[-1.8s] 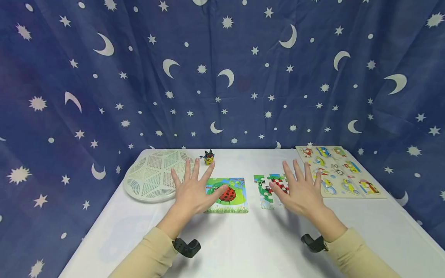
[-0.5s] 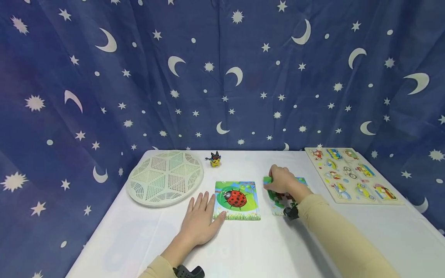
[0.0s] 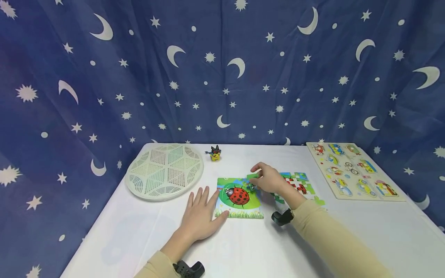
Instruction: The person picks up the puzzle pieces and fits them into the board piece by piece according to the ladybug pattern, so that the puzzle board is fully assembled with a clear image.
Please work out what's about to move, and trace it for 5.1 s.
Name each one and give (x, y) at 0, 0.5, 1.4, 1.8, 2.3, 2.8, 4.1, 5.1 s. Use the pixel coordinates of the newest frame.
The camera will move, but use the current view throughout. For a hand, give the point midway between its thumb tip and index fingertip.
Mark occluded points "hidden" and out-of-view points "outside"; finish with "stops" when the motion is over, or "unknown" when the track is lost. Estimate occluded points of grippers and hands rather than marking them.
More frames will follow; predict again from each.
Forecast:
green and blue corner puzzle piece: (252, 178) (226, 183) stops
blue and green edge puzzle piece: (286, 175) (286, 175) (286, 175) (286, 175) (286, 175) (286, 174) (241, 181) (236, 182)
right hand: (250, 176) (229, 182) (228, 183) (239, 179) (283, 168) (286, 176) (244, 183) (236, 183)

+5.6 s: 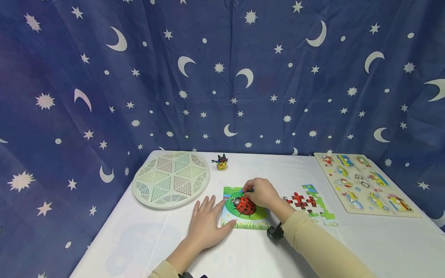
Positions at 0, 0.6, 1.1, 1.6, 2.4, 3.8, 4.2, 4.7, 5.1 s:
blue leafy corner puzzle piece: (310, 189) (310, 189) (310, 189) (309, 189) (308, 188) (282, 182) (273, 186) (262, 191) (258, 193)
right hand: (243, 195) (255, 189) (273, 186) (296, 183) (310, 190) (282, 182) (273, 186) (263, 190) (259, 193)

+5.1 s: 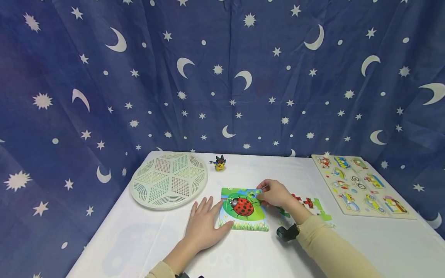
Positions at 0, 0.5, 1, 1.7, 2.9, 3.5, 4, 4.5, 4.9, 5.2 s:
green puzzle piece with ladybug head: hidden hidden hidden hidden (280, 203) (279, 202) (269, 195) (254, 198) (242, 205) (238, 206)
right hand: (256, 194) (254, 195) (255, 195) (257, 193) (282, 205) (282, 202) (272, 196) (257, 198) (248, 205) (245, 206)

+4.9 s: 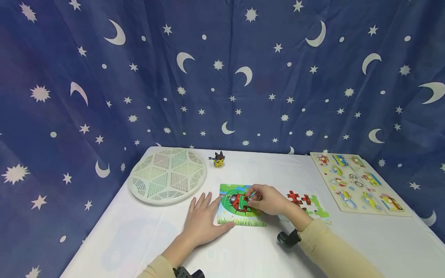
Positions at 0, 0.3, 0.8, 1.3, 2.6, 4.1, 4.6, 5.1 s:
green puzzle piece with ladybug head: (241, 201) (237, 202) (228, 203) stops
red black-spotted puzzle piece: (294, 198) (294, 198) (294, 198) (294, 198) hidden (294, 193) (277, 194) (260, 195)
right hand: (246, 201) (243, 202) (232, 201) (232, 201) (267, 192) (291, 195) (275, 195) (259, 197)

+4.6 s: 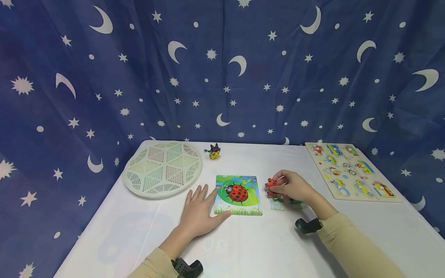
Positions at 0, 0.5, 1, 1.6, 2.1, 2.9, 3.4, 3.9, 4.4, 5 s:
red black-spotted puzzle piece: (273, 184) (256, 186) (244, 189) (239, 190) stops
right hand: (271, 185) (255, 187) (246, 190) (239, 190) (237, 193) (246, 187) (278, 188) (303, 186) (308, 190) (304, 187)

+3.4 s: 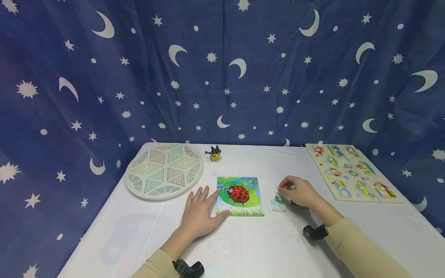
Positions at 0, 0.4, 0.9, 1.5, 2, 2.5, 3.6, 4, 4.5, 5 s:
red and green edge puzzle piece: (306, 190) (306, 190) (306, 190) (302, 186) (289, 181) (275, 185) (254, 191) (251, 193) stops
right hand: (279, 189) (304, 187) (309, 191) (305, 188) (288, 183) (274, 183) (251, 191) (250, 192) stops

